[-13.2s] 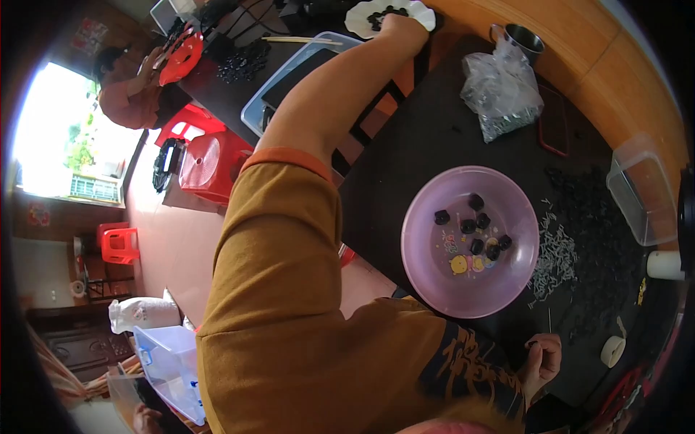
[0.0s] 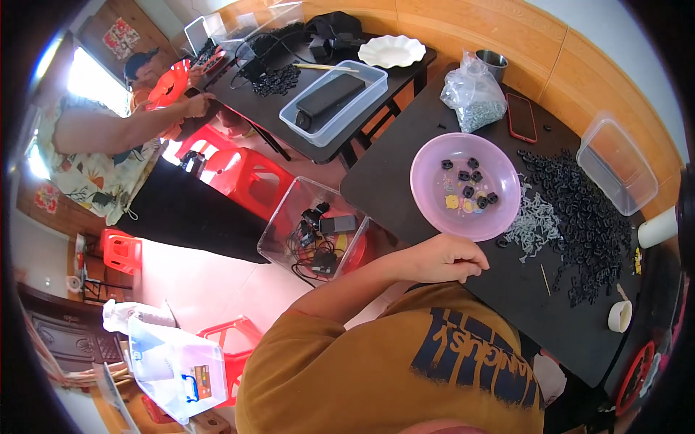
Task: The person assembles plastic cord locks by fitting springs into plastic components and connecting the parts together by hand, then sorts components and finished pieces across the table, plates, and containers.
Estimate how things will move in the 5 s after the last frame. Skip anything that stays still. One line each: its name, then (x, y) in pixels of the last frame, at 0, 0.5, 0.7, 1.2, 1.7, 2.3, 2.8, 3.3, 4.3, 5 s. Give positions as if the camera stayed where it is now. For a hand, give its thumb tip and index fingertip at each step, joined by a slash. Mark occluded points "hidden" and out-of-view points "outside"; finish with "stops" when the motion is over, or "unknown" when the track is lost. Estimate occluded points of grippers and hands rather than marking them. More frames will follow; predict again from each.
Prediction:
black plastic cord lock piece: hidden hidden hidden hidden hidden (550, 312) (562, 293) (557, 294) (541, 294) (542, 295)
left hand: (474, 273)/(480, 273) (471, 273)/(481, 271) (474, 289)/(482, 286) (534, 323)/(538, 322) (561, 308)/(573, 298) (543, 308)/(555, 301) (547, 296)/(564, 290) (545, 300)/(560, 285) (533, 295)/(545, 285) (534, 296)/(547, 287)

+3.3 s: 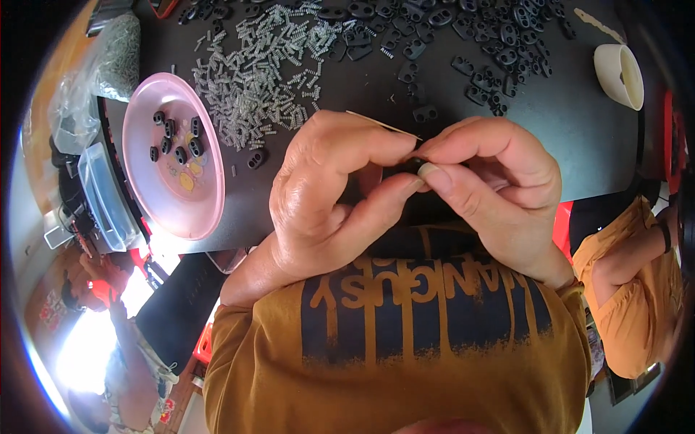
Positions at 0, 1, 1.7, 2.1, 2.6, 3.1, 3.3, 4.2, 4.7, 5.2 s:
black plastic cord lock piece: (414, 166) (379, 189) (382, 188) (380, 185) (379, 172) (402, 154) hidden hidden hidden hidden
black plastic cord lock piece: hidden hidden hidden hidden outside (425, 92) (412, 94) (366, 105) stops
left hand: (403, 181)/(403, 151) (370, 193)/(366, 177) (376, 189)/(373, 178) (376, 195)/(371, 181) (380, 191)/(375, 178) (394, 179)/(391, 156) (381, 159)/(369, 145) outside outside outside
right hand: (438, 179)/(434, 155) (443, 48)/(435, 26) (371, 9)/outside (379, 4)/outside (390, 9)/outside (452, 64)/(420, 65) (410, 74)/(369, 101) (368, 70)/(359, 97) stops

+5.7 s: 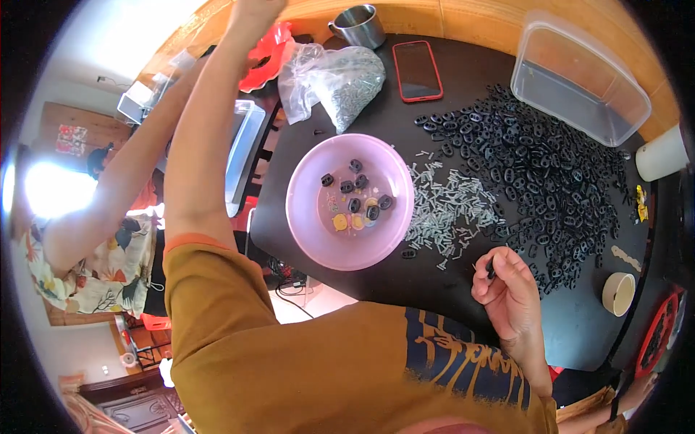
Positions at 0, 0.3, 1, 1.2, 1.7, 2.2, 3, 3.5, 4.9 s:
red scalloped plate: (264, 56) (264, 56) (246, 59) (241, 46) (246, 55) (243, 65) (375, 36) (388, 114) (400, 98)
black plastic cord lock piece: (491, 268) (491, 265) (490, 267) (481, 268) (483, 270) (481, 269) (488, 275) (468, 202) (487, 212)
left hand: outside (252, 35)/(248, 37) (265, 63)/(266, 58) (257, 54)/(257, 51) (264, 61)/(264, 59) (253, 67)/(256, 64) (343, 66)/(352, 56) (360, 180)/(371, 168) (314, 155)/(322, 137)
right hand: (502, 253)/(492, 261) (501, 252)/(490, 258) (503, 253)/(490, 259) (494, 255)/(482, 261) (494, 256)/(484, 262) (492, 257)/(483, 263) (498, 253)/(487, 249) (501, 153)/(464, 177) (495, 163)/(479, 162)

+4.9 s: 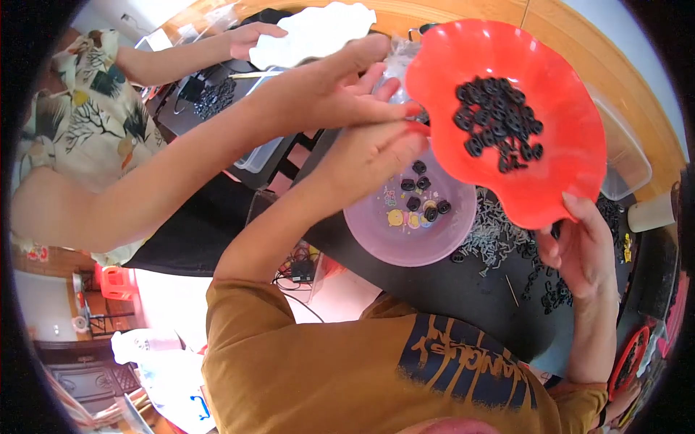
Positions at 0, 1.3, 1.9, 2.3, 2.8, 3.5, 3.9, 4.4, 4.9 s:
red scalloped plate: (506, 122) (533, 188) (588, 270) (613, 287) (635, 299) (663, 251) (653, 210) (650, 251) (654, 238)
clear rectangular plastic container: (621, 152) (621, 152) (621, 152) (621, 152) (621, 152) (562, 102) (556, 108) (570, 110) (478, 7)
left hand: (419, 145)/(424, 130) (352, 66)/(343, 62) (520, 265)/(531, 248) (581, 254)/(606, 243) (580, 141)/(580, 117) (520, 68)/(510, 72) (512, 70)/(504, 75) (529, 70)/(519, 79) (428, 3)/(423, 16)
right hand: (572, 195)/(551, 191) (594, 287)/(567, 278) (600, 353)/(585, 332) (604, 364)/(595, 348) (618, 366)/(613, 349) (660, 296)/(651, 295) (656, 252)/(646, 254) (650, 312)/(637, 311) (647, 303)/(638, 299)

